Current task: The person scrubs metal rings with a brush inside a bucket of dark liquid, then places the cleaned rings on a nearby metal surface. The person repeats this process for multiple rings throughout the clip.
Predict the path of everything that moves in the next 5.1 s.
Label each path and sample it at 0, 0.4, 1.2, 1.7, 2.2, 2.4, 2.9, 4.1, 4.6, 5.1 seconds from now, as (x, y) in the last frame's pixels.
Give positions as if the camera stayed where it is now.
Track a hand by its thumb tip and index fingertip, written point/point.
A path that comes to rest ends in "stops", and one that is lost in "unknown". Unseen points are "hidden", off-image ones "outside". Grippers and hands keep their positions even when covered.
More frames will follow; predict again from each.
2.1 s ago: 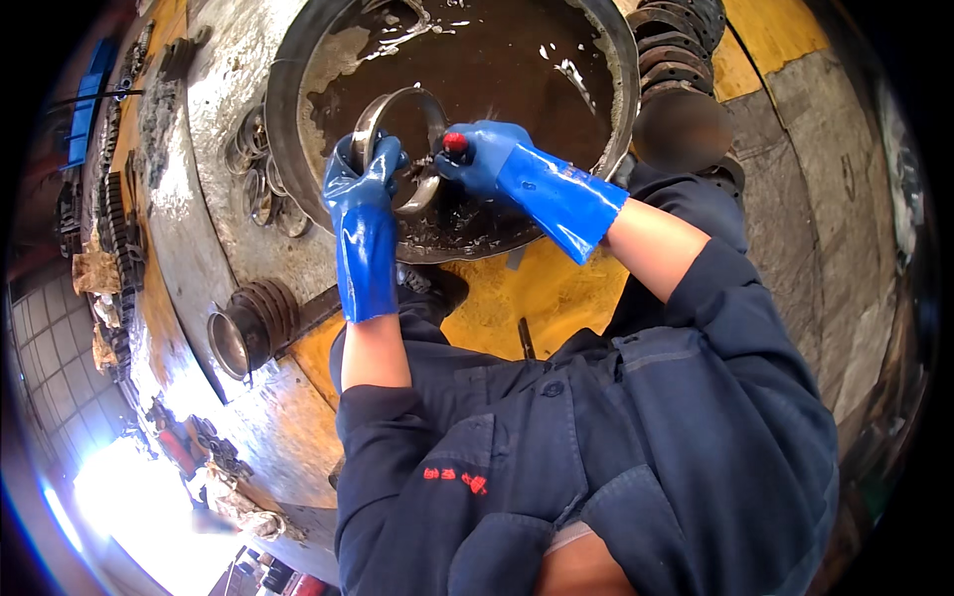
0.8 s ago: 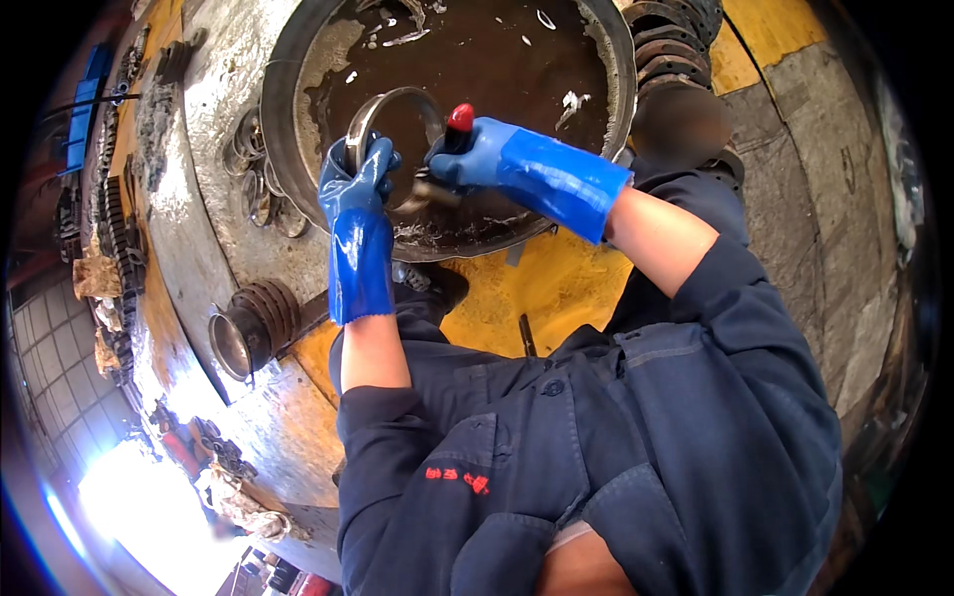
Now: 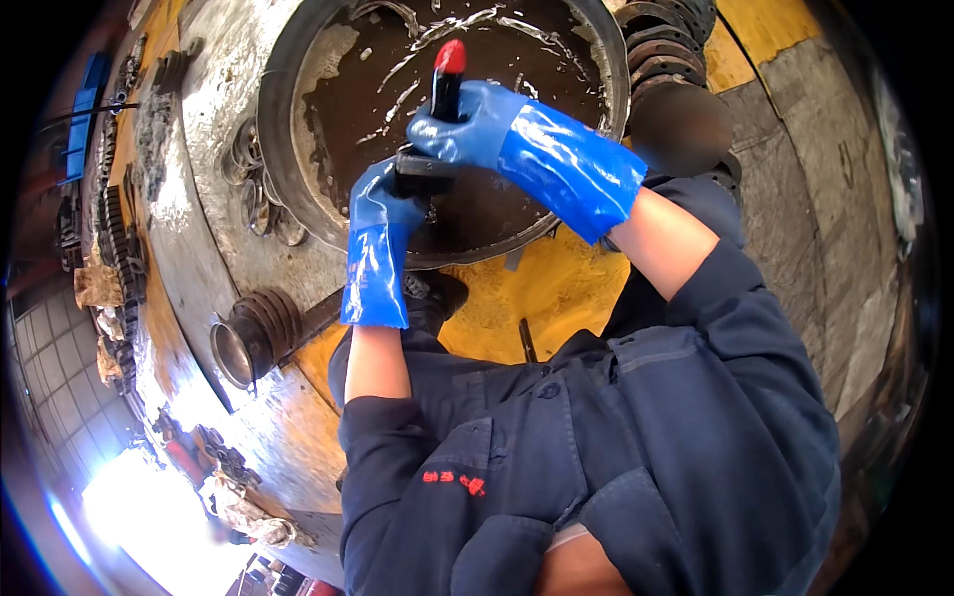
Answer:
brush with red-tipped black handle: (438, 122) (505, 76) (477, 117) (472, 102) (476, 120) (452, 115) (444, 146) (520, 179) (522, 165) (526, 164)
shiny steel ring: (408, 176) (413, 145) (386, 133) (395, 135) (398, 167) (377, 164) (389, 145) (366, 162) (419, 208) (417, 215)
left hand: (429, 186)/(419, 164) (403, 183)/(385, 161) (350, 166)/(332, 165) (354, 154)/(351, 149) (366, 174)/(367, 176) (353, 171)/(351, 177) (360, 160)/(356, 172) (336, 180)/(355, 174) (394, 208)/(406, 209) (393, 219)/(410, 223)
right hand: (414, 134)/(433, 128) (488, 65)/(501, 91) (437, 122)/(465, 137) (452, 105)/(460, 89) (464, 127)/(487, 123) (433, 118)/(437, 113) (425, 139)/(437, 151) (505, 183)/(513, 174) (507, 180)/(520, 169) (510, 184)/(519, 168)

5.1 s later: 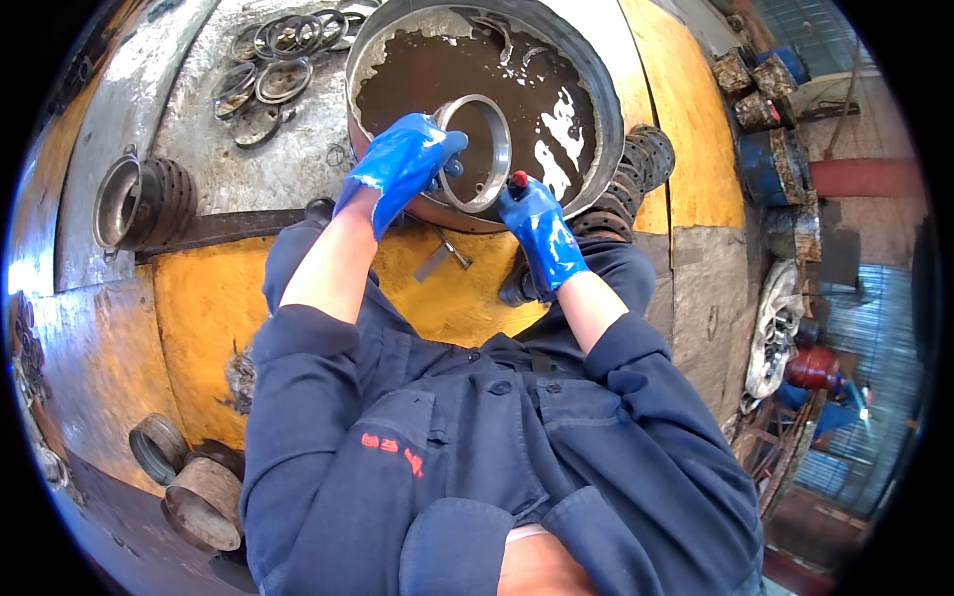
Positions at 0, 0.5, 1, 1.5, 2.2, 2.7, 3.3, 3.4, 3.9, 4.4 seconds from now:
shiny steel ring: (471, 153) (474, 154) (474, 155) (474, 153) (474, 155) (474, 154) (475, 154) (474, 155) (461, 136) (296, 11)
left hand: (463, 141)/(449, 159) (465, 142)/(454, 163) (466, 141)/(455, 163) (465, 140)/(455, 163) (463, 141)/(455, 161) (463, 140)/(453, 161) (465, 141)/(454, 162) (465, 142)/(454, 162) (447, 119)/(445, 135) (401, 33)/(413, 34)

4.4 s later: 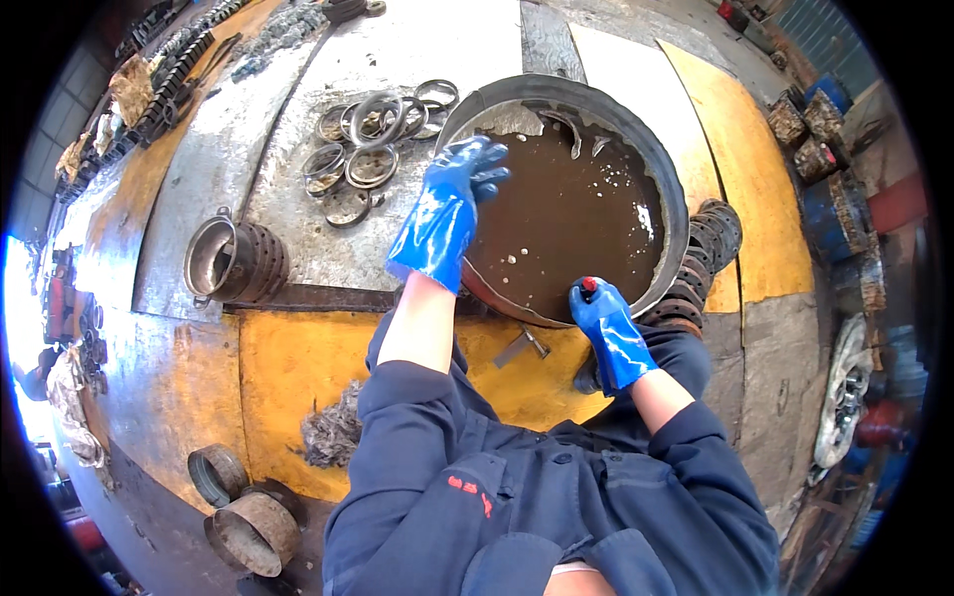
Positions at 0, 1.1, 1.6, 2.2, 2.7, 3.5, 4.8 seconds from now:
brush with red-tipped black handle: (587, 289) (574, 245) (566, 250) (550, 265) (541, 267) (576, 212) (564, 218)
shiny steel ring: (559, 128) (559, 128) (559, 128) (576, 130) (523, 142) (516, 220) (517, 246)
left hand: (475, 145)/(486, 143) (519, 196)/(511, 200) (551, 208)/(557, 202) (560, 129)/(568, 124) (519, 126)/(504, 122) (524, 245)/(514, 247) (509, 241)/(502, 240)
right hand: (576, 289)/(580, 289) (585, 263)/(581, 260) (580, 279)/(574, 269) (567, 291)/(562, 284) (556, 292)/(549, 282) (569, 214)/(559, 212) (561, 204)/(547, 203)

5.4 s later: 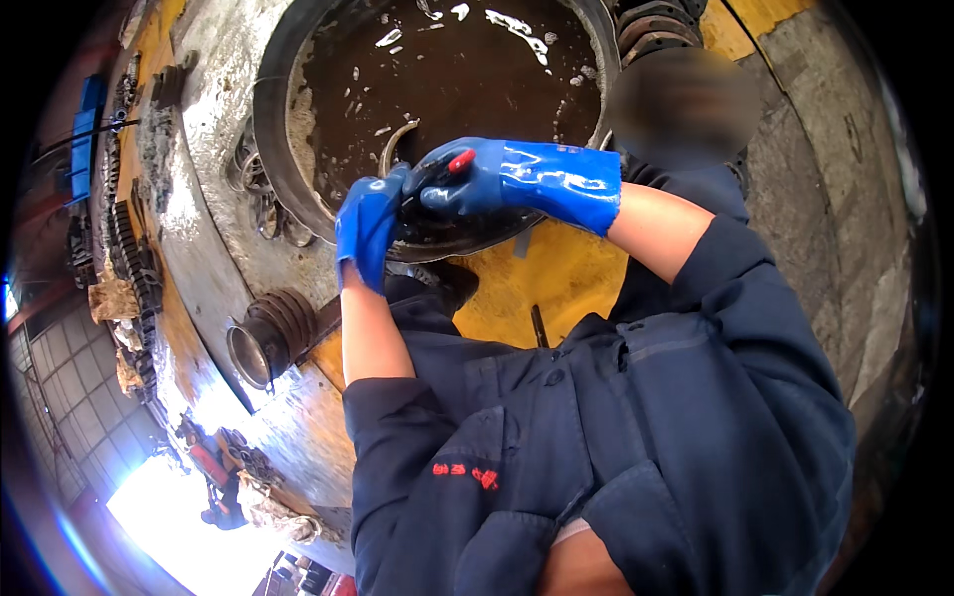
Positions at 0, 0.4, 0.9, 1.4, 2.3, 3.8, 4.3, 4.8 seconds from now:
brush with red-tipped black handle: (435, 182) (483, 188) (448, 156) (480, 81) (433, 150) (432, 158) (437, 160) (444, 155)
shiny steel ring: (422, 173) (412, 160) (380, 155) (403, 165) (410, 176) (414, 174) (413, 163) (410, 173)
left hand: (401, 176)/(403, 189) (377, 164)/(382, 190) (343, 165)/(364, 183) (364, 167)/(379, 190) (385, 171)/(383, 199) (389, 172)/(390, 202) (387, 161)/(381, 187) (384, 171)/(380, 199)
right hand: (430, 199)/(415, 193) (492, 199)/(468, 190) (436, 170)/(437, 157) (465, 83)/(474, 94) (441, 148)/(433, 135) (449, 164)/(433, 142) (419, 141)/(419, 161) (448, 165)/(445, 148)

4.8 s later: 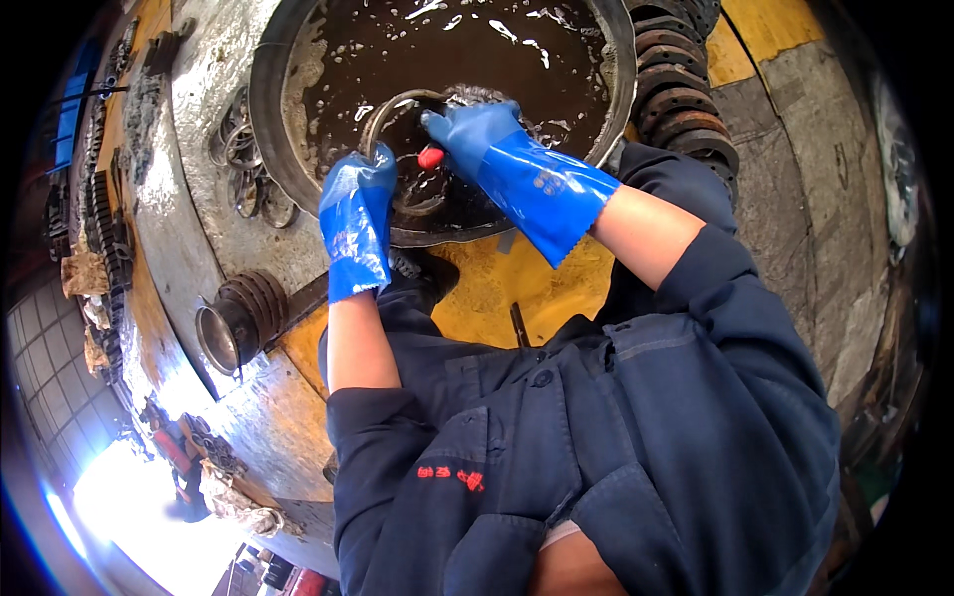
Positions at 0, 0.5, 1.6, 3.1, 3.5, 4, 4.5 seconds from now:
brush with red-tipped black handle: (444, 140) (438, 135) (420, 153) (442, 134) (486, 92) (479, 89) (464, 118)
shiny steel ring: (413, 152) (415, 148) (404, 141) (399, 113) (350, 100) (391, 92) (422, 167)
left hand: (382, 149)/(374, 178) (387, 149)/(373, 174) (382, 149)/(365, 170) (359, 133)/(350, 152) (319, 133)/(343, 139) (357, 128)/(336, 133) (400, 152)/(391, 134)
right hand: (448, 151)/(446, 132) (449, 139)/(437, 120) (405, 157)/(385, 122) (432, 124)/(425, 139) (446, 92)/(467, 104) (445, 101)/(461, 100) (456, 132)/(456, 116)

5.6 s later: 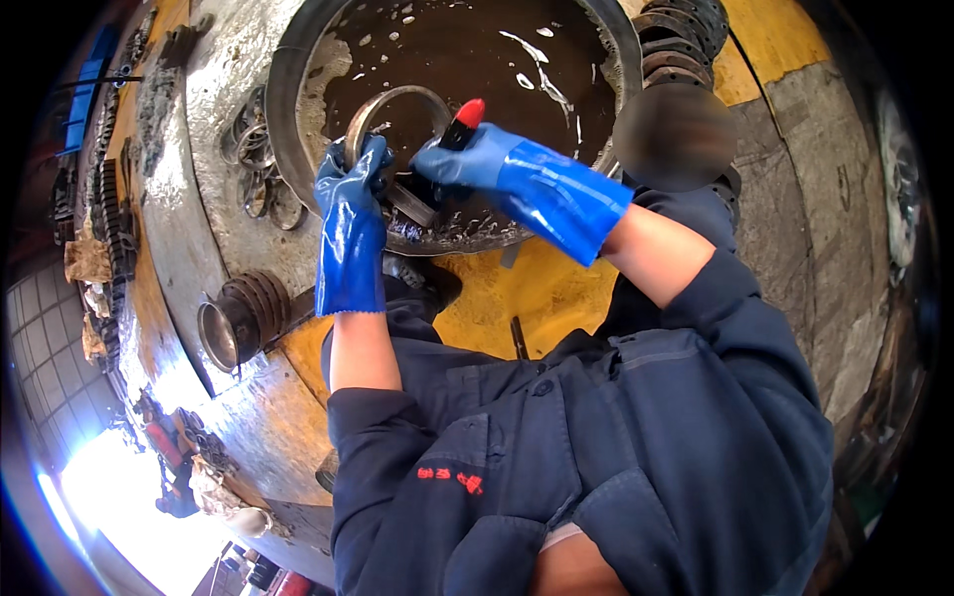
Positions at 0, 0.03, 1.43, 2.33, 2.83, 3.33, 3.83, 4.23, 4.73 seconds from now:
brush with red-tipped black handle: (437, 164) (439, 170) (446, 141) (458, 127) (464, 118) (475, 119) (474, 134) (477, 113) (454, 148)
shiny steel ring: (400, 149) (400, 149) (406, 152) (407, 146) (389, 136) (390, 116) (437, 175) (383, 164) (399, 148)
left hand: (382, 141)/(370, 138) (383, 140)/(370, 138) (397, 139)/(385, 134) (395, 138)/(382, 133) (356, 137)/(350, 134) (338, 141)/(339, 129) (420, 160)/(406, 129) (372, 145)/(360, 137) (379, 141)/(362, 131)
right hand: (418, 162)/(430, 170) (420, 168)/(430, 174) (448, 140)/(445, 118) (453, 139)/(453, 126) (446, 113)/(442, 123) (442, 119)/(448, 135) (468, 138)/(466, 123) (463, 123)/(469, 118) (430, 141)/(441, 152)

